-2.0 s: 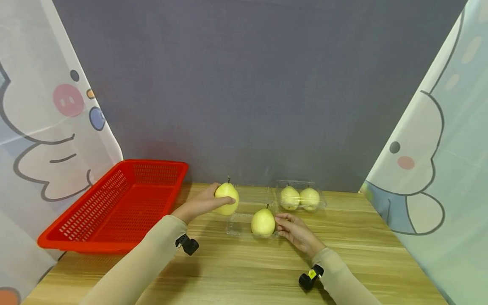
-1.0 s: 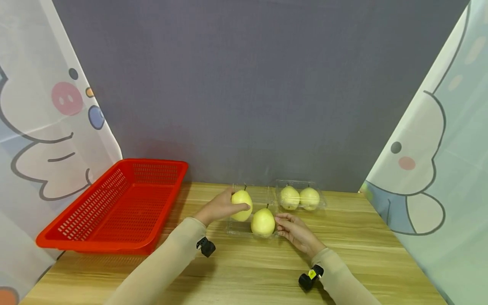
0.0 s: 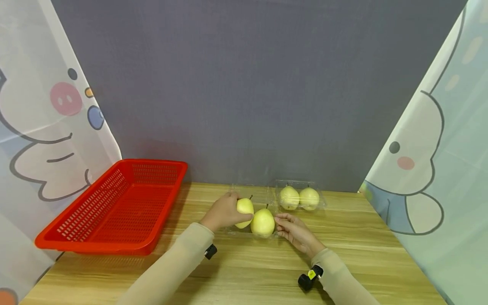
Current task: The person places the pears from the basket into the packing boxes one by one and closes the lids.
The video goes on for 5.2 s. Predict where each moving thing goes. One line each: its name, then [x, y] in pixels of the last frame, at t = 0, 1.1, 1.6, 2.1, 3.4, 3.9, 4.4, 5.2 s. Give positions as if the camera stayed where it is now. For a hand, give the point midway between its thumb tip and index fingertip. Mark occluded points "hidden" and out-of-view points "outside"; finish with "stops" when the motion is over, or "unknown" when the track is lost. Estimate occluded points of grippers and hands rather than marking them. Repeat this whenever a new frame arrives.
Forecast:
left hand: [246, 211] [246, 220] [244, 220] [242, 228] [229, 194] [223, 192] [225, 196] [226, 196]

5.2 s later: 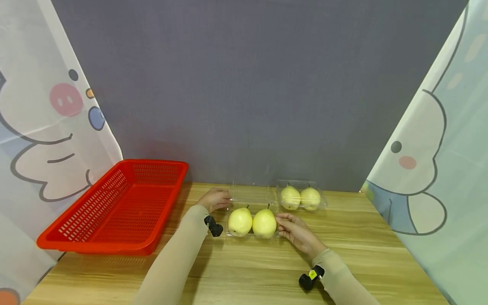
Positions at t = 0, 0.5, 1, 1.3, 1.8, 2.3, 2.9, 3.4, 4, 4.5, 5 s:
left hand: [227, 196] [228, 193] [228, 191] [229, 190] [230, 190] [230, 190] [230, 190] [230, 191] [230, 192] [231, 186] [230, 185]
right hand: [277, 222] [276, 222] [277, 222] [277, 223] [277, 222] [281, 217] [287, 195] [284, 184] [280, 186] [280, 191] [279, 194]

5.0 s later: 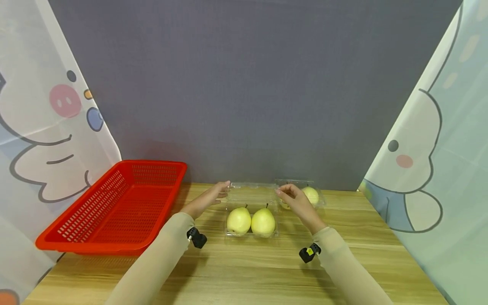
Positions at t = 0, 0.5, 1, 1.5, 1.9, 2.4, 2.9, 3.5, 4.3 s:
left hand: [228, 184] [228, 190] [229, 198] [230, 207] [230, 213] [230, 218] [230, 217] [224, 216] [224, 233]
right hand: [278, 193] [281, 188] [276, 199] [273, 209] [272, 215] [271, 220] stops

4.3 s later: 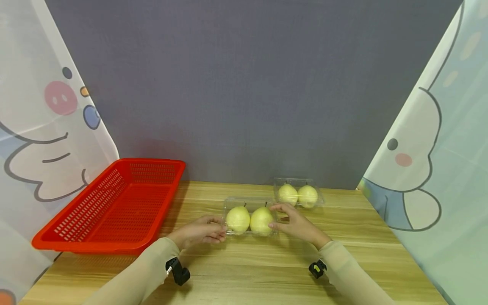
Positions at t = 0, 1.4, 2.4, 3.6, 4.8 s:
right hand: [270, 221] [281, 226] [275, 237] stops

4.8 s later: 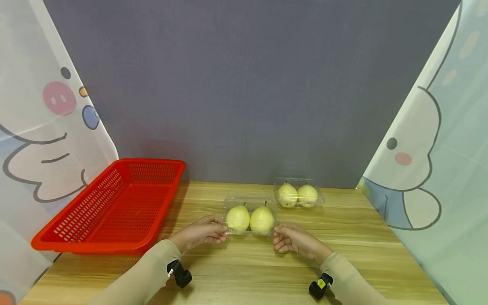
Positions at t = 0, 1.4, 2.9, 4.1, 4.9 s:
yellow pear: [238, 219] [238, 219] [238, 216] [239, 203] [239, 196]
clear plastic clamshell box: [250, 216] [250, 216] [250, 213] [250, 201] [249, 195]
yellow pear: [262, 220] [262, 220] [261, 217] [260, 203] [259, 197]
left hand: [223, 232] [225, 216] [233, 220] [234, 204] [234, 198]
right hand: [274, 238] [277, 219] [269, 225] [267, 209] [267, 203]

